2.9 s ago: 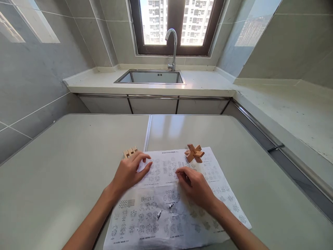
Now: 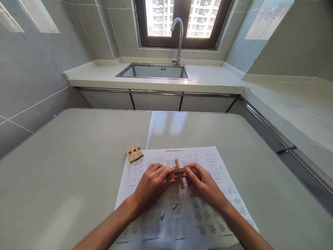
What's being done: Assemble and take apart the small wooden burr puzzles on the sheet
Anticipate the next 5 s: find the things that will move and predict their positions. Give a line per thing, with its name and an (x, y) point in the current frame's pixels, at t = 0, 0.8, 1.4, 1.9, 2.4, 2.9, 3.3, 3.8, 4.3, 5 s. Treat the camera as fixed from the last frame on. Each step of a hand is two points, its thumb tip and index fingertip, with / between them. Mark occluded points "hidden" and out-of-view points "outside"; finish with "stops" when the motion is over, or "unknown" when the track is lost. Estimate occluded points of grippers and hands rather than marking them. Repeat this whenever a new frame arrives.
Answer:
brown wooden slat with oval slot: (180, 171) (177, 175) (179, 167) (174, 174) (172, 172) (173, 172) (173, 171) (173, 170) (175, 172) (173, 168)
brown wooden notched slat: (180, 174) (177, 177) (179, 165) (177, 171) (178, 169) (181, 175) (182, 174) (181, 174) (182, 176) (179, 176)
brown wooden notched slat: (180, 176) (176, 178) (178, 175) (176, 182) (175, 180) (176, 181) (175, 180) (175, 178) (177, 182) (173, 178)
left hand: (175, 180)/(176, 171) (174, 177)/(176, 177) (178, 185)/(176, 173) (181, 201)/(170, 156) (179, 195)/(173, 159) (175, 197)/(175, 161) (175, 195)/(174, 162) (175, 192)/(174, 161) (175, 195)/(175, 163) (176, 190)/(171, 160)
right hand: (185, 168)/(183, 173) (183, 172)/(180, 175) (188, 170)/(186, 168) (185, 175)/(184, 175) (182, 177)/(184, 177) (179, 182)/(178, 171) (180, 178)/(180, 168) (181, 177)/(180, 168) stops

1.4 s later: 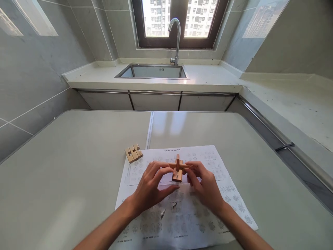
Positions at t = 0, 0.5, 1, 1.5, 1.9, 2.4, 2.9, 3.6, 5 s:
brown wooden slat with oval slot: (178, 166) (173, 173) (172, 171) (173, 171) (172, 170) (172, 169) (174, 172) (172, 168) (175, 172)
brown wooden notched slat: (178, 164) (176, 170) (177, 168) (181, 174) (181, 173) (181, 173) (181, 175) (178, 175) (176, 176)
brown wooden notched slat: (177, 174) (176, 181) (175, 179) (176, 180) (174, 179) (174, 177) (176, 181) (172, 178) (176, 181)
left hand: (177, 184)/(175, 172) (181, 199)/(169, 155) (178, 193)/(172, 159) (175, 196)/(173, 160) (174, 194)/(173, 161) (174, 191)/(172, 160) (174, 194)/(174, 162) (175, 188)/(170, 160) (179, 196)/(173, 163)
right hand: (187, 169)/(185, 167) (184, 174)/(183, 174) (181, 176)/(184, 176) (178, 181)/(178, 171) (179, 177)/(179, 167) (180, 176)/(179, 167) (181, 174)/(182, 174) (182, 176)/(180, 175) (182, 179)/(177, 178)

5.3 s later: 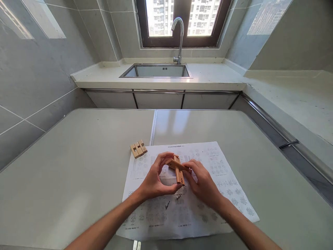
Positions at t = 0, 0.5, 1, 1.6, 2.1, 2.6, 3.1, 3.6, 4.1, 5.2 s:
brown wooden slat with oval slot: (179, 165) (178, 164) (178, 164) (180, 160) (181, 159) (185, 154) (185, 156) (181, 161) (178, 168) (138, 159)
brown wooden notched slat: (177, 167) (176, 167) (176, 168) (179, 169) (182, 170) (185, 171) (181, 168) (181, 169) (179, 176) (141, 165)
brown wooden notched slat: (179, 173) (178, 172) (179, 172) (181, 175) (178, 174) (181, 176) (182, 180) (179, 180) (180, 186) (140, 173)
left hand: (181, 187)/(174, 156) (181, 187)/(173, 155) (181, 188)/(174, 155) (183, 191)/(176, 154) (178, 171)/(173, 161) (181, 178)/(181, 164) (180, 180)/(182, 179) (179, 180)/(179, 176) (175, 183)/(180, 170) (137, 166)/(136, 156)
right hand: (185, 170)/(180, 170) (185, 169)/(182, 168) (185, 169)/(183, 169) (187, 165)/(186, 167) (191, 166)/(189, 166) (193, 163)/(191, 162) (192, 161)/(191, 162) (191, 162)/(186, 161) (188, 167)/(180, 164) (188, 166)/(184, 163)

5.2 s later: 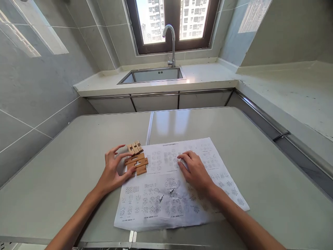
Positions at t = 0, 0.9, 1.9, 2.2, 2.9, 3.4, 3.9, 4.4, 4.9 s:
left hand: (133, 165)/(132, 155) (125, 146)/(116, 149) stops
right hand: (181, 162)/(177, 159) (186, 164)/(182, 168) (184, 169)/(180, 178) stops

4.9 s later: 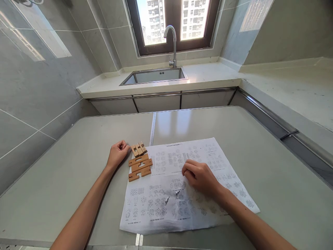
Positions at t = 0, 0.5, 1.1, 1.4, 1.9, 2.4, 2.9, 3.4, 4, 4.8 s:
left hand: (128, 148)/(122, 150) (129, 148)/(122, 150) (128, 148)/(122, 150) (131, 146)/(125, 151) (149, 154)/(150, 147) (146, 149)/(146, 146) (142, 148)/(139, 144) (143, 148)/(139, 143) (144, 149)/(140, 143) (151, 153)/(147, 144)

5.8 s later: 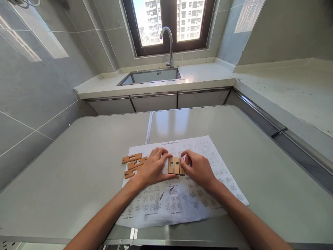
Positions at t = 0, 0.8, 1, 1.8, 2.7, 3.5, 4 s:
light wooden notched block: (171, 165) (169, 160) (170, 161) (169, 162) (170, 164) (167, 159) (167, 160)
light wooden notched block: (182, 166) (184, 161) (186, 157) (169, 160) (170, 159) (166, 155) (167, 156)
left hand: (178, 179)/(175, 157) (175, 171)/(171, 152) (175, 172)/(171, 152) (175, 174)/(171, 154) (175, 177)/(172, 155) (172, 168)/(168, 151) (173, 170)/(167, 151)
right hand: (182, 159)/(182, 160) (184, 155)/(181, 157) (185, 148)/(181, 152) (174, 162)/(175, 158) (174, 161)/(175, 160) (174, 168)/(179, 165) (176, 164)/(175, 162)

